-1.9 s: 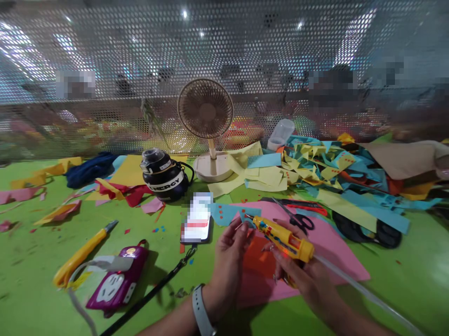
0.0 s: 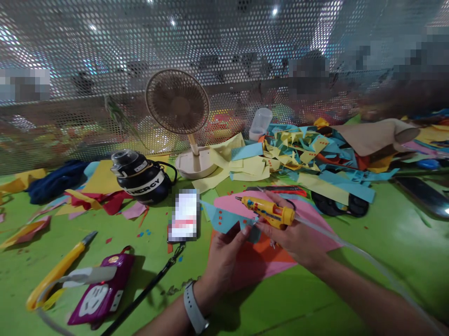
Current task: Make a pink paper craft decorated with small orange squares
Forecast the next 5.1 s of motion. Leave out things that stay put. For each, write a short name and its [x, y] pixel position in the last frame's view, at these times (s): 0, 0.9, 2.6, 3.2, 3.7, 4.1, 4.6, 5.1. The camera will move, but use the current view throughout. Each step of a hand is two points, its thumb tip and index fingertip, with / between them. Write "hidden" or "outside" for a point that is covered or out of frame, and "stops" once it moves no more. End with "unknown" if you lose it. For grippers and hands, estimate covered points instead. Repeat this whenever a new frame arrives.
yellow hot glue gun: [269, 212] [268, 215] [262, 217] [263, 221] [262, 224] [270, 222] [262, 229] [261, 229]
blue paper cutout with orange squares: [228, 221] [229, 221] [226, 226] [182, 209] [187, 210] [199, 214] [206, 217] [208, 217]
left hand: [249, 227]/[246, 221] [248, 224]/[247, 218] [242, 253]/[243, 247] [201, 214]/[203, 215] [206, 214]/[206, 217] [216, 220]/[218, 223] [224, 226]/[228, 225] [224, 227]/[230, 226]
right hand: [260, 221]/[264, 193] [259, 225]/[259, 198] [250, 230]/[247, 207] [254, 232]/[252, 210] [257, 233]/[255, 214] [256, 231]/[258, 215] [249, 238]/[251, 223] [248, 240]/[251, 224]

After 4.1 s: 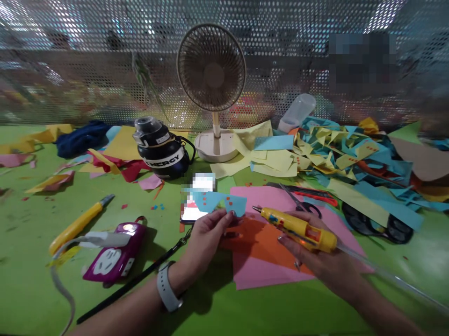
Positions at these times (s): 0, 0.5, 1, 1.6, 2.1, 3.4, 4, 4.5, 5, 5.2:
yellow hot glue gun: [298, 230] [286, 235] [286, 235] [286, 237] [284, 237] [299, 217] [282, 226] [296, 224] [288, 238] [286, 239]
blue paper cutout with orange squares: [218, 203] [226, 208] [228, 208] [229, 209] [228, 209] [209, 197] [209, 197] [217, 202] [229, 210] [229, 210]
left hand: [237, 213]/[236, 216] [246, 223]/[248, 221] [247, 224]/[249, 222] [246, 225]/[249, 223] [246, 226]/[250, 224] [229, 209]/[228, 208] [229, 209]/[230, 208] [237, 214]/[237, 214] [249, 225]/[252, 220] [249, 225]/[250, 220]
right hand: [282, 237]/[283, 218] [272, 241]/[272, 224] [270, 243]/[272, 225] [270, 242]/[272, 226] [269, 243]/[270, 227] [288, 225]/[287, 209] [276, 234]/[275, 213] [283, 232]/[282, 208] [272, 244]/[273, 216] [272, 246]/[273, 217]

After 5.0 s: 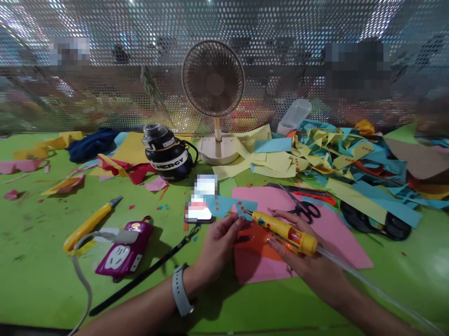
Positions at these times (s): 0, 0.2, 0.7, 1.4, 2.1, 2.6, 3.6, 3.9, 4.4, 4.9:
yellow hot glue gun: [287, 233] [285, 235] [284, 235] [292, 219] [292, 220] [291, 222] [307, 211] [316, 209] outside [324, 136]
blue paper cutout with orange squares: [230, 207] [230, 207] [230, 208] [245, 219] [248, 221] [247, 224] [261, 208] [267, 204] [446, 140] [318, 157]
left hand: [249, 220]/[252, 217] [249, 221]/[251, 217] [249, 222]/[251, 218] [260, 238]/[264, 239] [271, 241]/[266, 233] [271, 239]/[268, 235] [275, 248]/[271, 251] [268, 232]/[261, 252] [263, 227]/[256, 239] [264, 232]/[259, 244]
right hand: [272, 239]/[273, 214] [272, 240]/[273, 214] [270, 239]/[272, 215] [279, 226]/[284, 198] [278, 230]/[281, 200] [277, 232]/[280, 201] [289, 217]/[290, 199] [296, 214]/[295, 202] outside [315, 134]/[315, 132]

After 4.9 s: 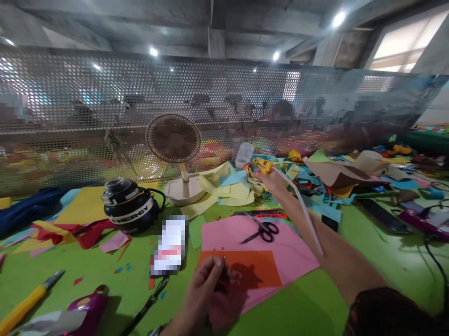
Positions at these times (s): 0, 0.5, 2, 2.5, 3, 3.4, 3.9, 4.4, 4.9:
yellow hot glue gun: [263, 166] [280, 195] hidden [329, 182] [329, 184] [302, 215] [304, 232] stops
blue paper cutout with orange squares: [254, 184] [228, 194] hidden hidden hidden hidden hidden hidden hidden
orange paper rectangle: [242, 269] [242, 269] [242, 269] [242, 269] [242, 269] [242, 269] [242, 269] [240, 263] [242, 258]
left hand: [226, 257]/[227, 272] [239, 272]/[244, 284] [222, 175]/[220, 172] [243, 183]/[240, 192] [247, 200]/[242, 202] [225, 212]/[223, 219] [224, 251]/[216, 241] [233, 279]/[226, 234] unknown
right hand: [256, 166]/[257, 164] [270, 201]/[272, 201] unknown

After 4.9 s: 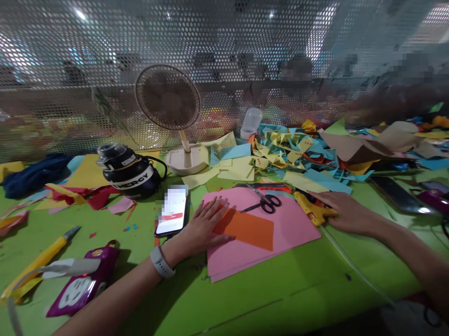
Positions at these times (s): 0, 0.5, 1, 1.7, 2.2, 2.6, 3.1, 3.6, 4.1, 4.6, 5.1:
orange paper rectangle: [241, 227] [243, 222] [236, 199] [228, 196] [219, 195] stops
pink paper sheet: [255, 229] [254, 228] [253, 235] [249, 257] [253, 254] [254, 251] stops
stack of pink paper sheets: [255, 231] [253, 231] [253, 238] [249, 258] [253, 256] [254, 252] stops
black scissors: [267, 201] [267, 201] [267, 201] [267, 201] [265, 218] [273, 214] [271, 211] [265, 196] [267, 197] [265, 161] [265, 163]
red utility knife: [274, 188] [274, 188] [274, 188] [274, 188] [268, 199] [270, 202] [274, 208] [276, 208] [273, 199] [268, 166] [269, 169]
right hand: [328, 216]/[306, 193] [272, 257]/[267, 213] [275, 266]/[265, 223] [292, 321]/[267, 254] [257, 222]/[256, 194] [266, 206]/[256, 184] [263, 201]/[255, 179] [263, 199]/[256, 183] [260, 196]/[257, 182] [263, 163]/[267, 149] [227, 236]/[219, 210]

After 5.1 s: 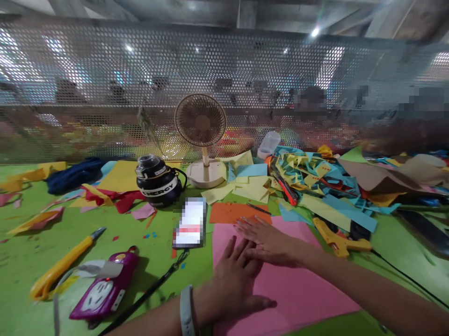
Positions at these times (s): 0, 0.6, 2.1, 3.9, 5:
pink paper sheet: [277, 275] [276, 283] [291, 221] [284, 288] [285, 295]
stack of pink paper sheets: [277, 277] [276, 286] [249, 258] stops
left hand: [271, 311]/[270, 252] [259, 325]/[262, 261] [231, 215]/[243, 209] unknown
right hand: [244, 257]/[235, 228] [273, 315]/[250, 252] [324, 241]/[313, 233] [259, 227]/[260, 230] [247, 201]/[248, 203]

